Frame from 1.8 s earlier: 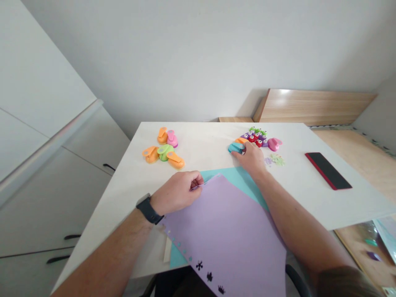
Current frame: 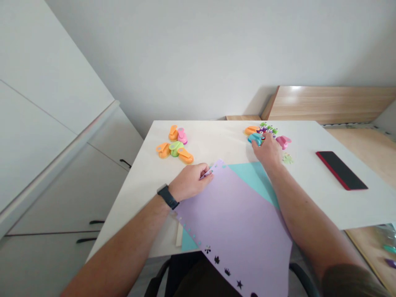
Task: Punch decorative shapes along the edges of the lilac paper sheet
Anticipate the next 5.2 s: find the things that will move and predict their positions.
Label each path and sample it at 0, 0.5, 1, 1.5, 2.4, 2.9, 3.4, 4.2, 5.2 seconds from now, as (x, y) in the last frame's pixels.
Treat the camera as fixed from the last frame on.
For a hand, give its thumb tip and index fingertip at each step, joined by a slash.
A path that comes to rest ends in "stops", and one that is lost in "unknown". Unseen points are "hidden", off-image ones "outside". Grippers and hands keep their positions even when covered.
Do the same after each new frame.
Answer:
lilac paper sheet: (235, 224) (236, 222) (237, 221) (238, 224) (236, 227) (230, 208) (230, 204) (233, 212) (233, 214)
orange craft punch: (186, 156) (186, 156) (186, 156) (186, 156) (186, 156) (186, 156) (186, 156) (186, 156) (192, 145)
right hand: (255, 141)/(263, 136) (254, 141)/(261, 137) (251, 142)/(258, 137) (251, 144)/(257, 140) (249, 148)/(253, 142) (248, 148)/(253, 141) (248, 146)/(253, 142) (232, 147)/(235, 141) (194, 148)/(197, 145)

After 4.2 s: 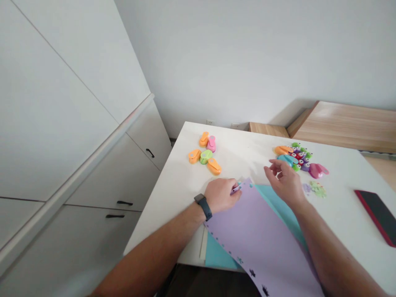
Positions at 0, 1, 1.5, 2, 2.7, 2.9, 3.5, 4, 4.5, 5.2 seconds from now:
lilac paper sheet: (261, 239) (261, 242) (260, 236) (259, 226) (257, 227) (258, 226) (261, 231) stops
orange craft punch: (214, 167) (226, 158) (270, 164) (267, 168) (268, 169) (266, 171) (264, 173) (266, 173) (261, 177) (258, 182)
left hand: (241, 192)/(234, 193) (240, 191)/(234, 193) (238, 185)/(233, 188) (238, 181)/(232, 185) (243, 183)/(237, 187) (243, 184)/(238, 187) (246, 188)/(240, 190) stops
right hand: (266, 169)/(269, 162) (229, 163)/(231, 160) (276, 167)/(277, 161) (276, 168)/(269, 163) (272, 170)/(267, 165) (270, 172)/(266, 165) (271, 174)/(266, 169) (272, 173)/(266, 170) (267, 178)/(261, 170) (262, 183)/(256, 172)

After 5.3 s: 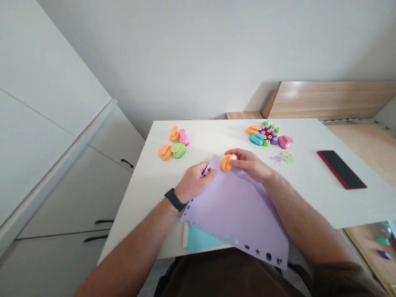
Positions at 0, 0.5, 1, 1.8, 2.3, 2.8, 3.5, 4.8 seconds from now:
orange craft punch: (228, 163) (228, 162) (228, 162) (229, 163) (229, 163) (230, 163) (237, 153) (251, 148)
right hand: (230, 162)/(226, 155) (229, 160)/(224, 155) (230, 159)/(225, 156) (230, 159)/(226, 155) (230, 158)/(227, 155) (230, 159)/(226, 155) (240, 147)/(237, 147) (254, 137)/(250, 143)

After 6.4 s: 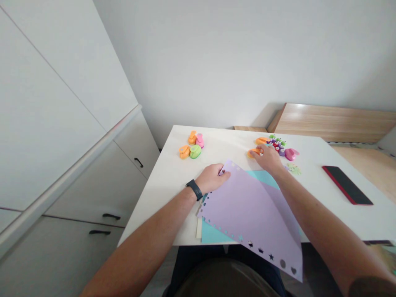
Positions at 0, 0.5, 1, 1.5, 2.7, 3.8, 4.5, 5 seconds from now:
lilac paper sheet: (249, 210) (249, 214) (244, 223) (243, 222) (242, 196) stops
orange craft punch: (184, 152) (184, 152) (184, 152) (176, 151) (241, 153) (236, 159) (235, 163) (235, 164)
left hand: (231, 173)/(226, 178) (229, 174)/(223, 179) (228, 173)/(227, 176) (227, 174)/(224, 178) (229, 165)/(226, 169) (228, 166)/(223, 172) stops
right hand: (252, 151)/(258, 149) (226, 146)/(230, 139) (185, 153)/(179, 147) (174, 150)/(180, 147) (246, 148)/(241, 148) (239, 154)/(235, 153) (237, 159)/(233, 160) (236, 159)/(234, 161)

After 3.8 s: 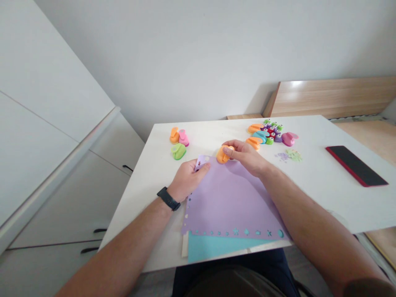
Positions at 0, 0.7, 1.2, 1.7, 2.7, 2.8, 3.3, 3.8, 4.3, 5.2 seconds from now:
lilac paper sheet: (231, 199) (230, 199) (231, 198) (231, 198) (231, 197) (231, 197) (231, 197) (229, 195) (229, 196) (241, 214)
orange craft punch: (224, 154) (223, 159) (223, 161) (223, 160) (227, 151) (229, 149) (233, 146) (240, 142) (244, 142) (245, 146)
left hand: (212, 165)/(209, 172) (211, 165)/(208, 171) (212, 165)/(209, 170) (212, 165)/(209, 171) (212, 165)/(209, 171) (212, 165)/(209, 172) (211, 165)/(207, 173) (209, 164)/(207, 173) (209, 164)/(207, 173) (211, 183)/(206, 185)
right hand: (224, 149)/(221, 148) (221, 155)/(219, 156) (220, 155)/(220, 157) (219, 154)/(220, 158) (227, 143)/(224, 147) (230, 139)/(227, 145) (236, 136)/(232, 143) (250, 128)/(239, 141) (251, 128)/(236, 144) (250, 134)/(247, 145)

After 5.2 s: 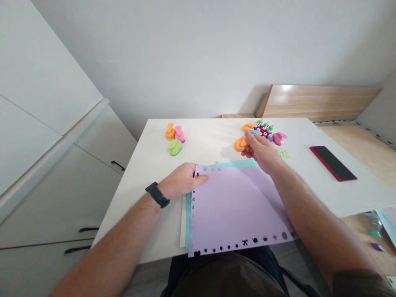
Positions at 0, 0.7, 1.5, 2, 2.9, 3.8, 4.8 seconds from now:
orange craft punch: (241, 144) (234, 146) (235, 145) (235, 145) (235, 145) (235, 145) hidden
lime green craft punch: (175, 147) (175, 147) (175, 147) (175, 147) (175, 147) (174, 147) (220, 148)
right hand: (247, 132)/(243, 143) (236, 138)/(243, 152) (225, 166)/(220, 164) (257, 161)/(253, 158) (276, 156)/(271, 154) (164, 145)/(170, 139) (223, 152)/(221, 144)

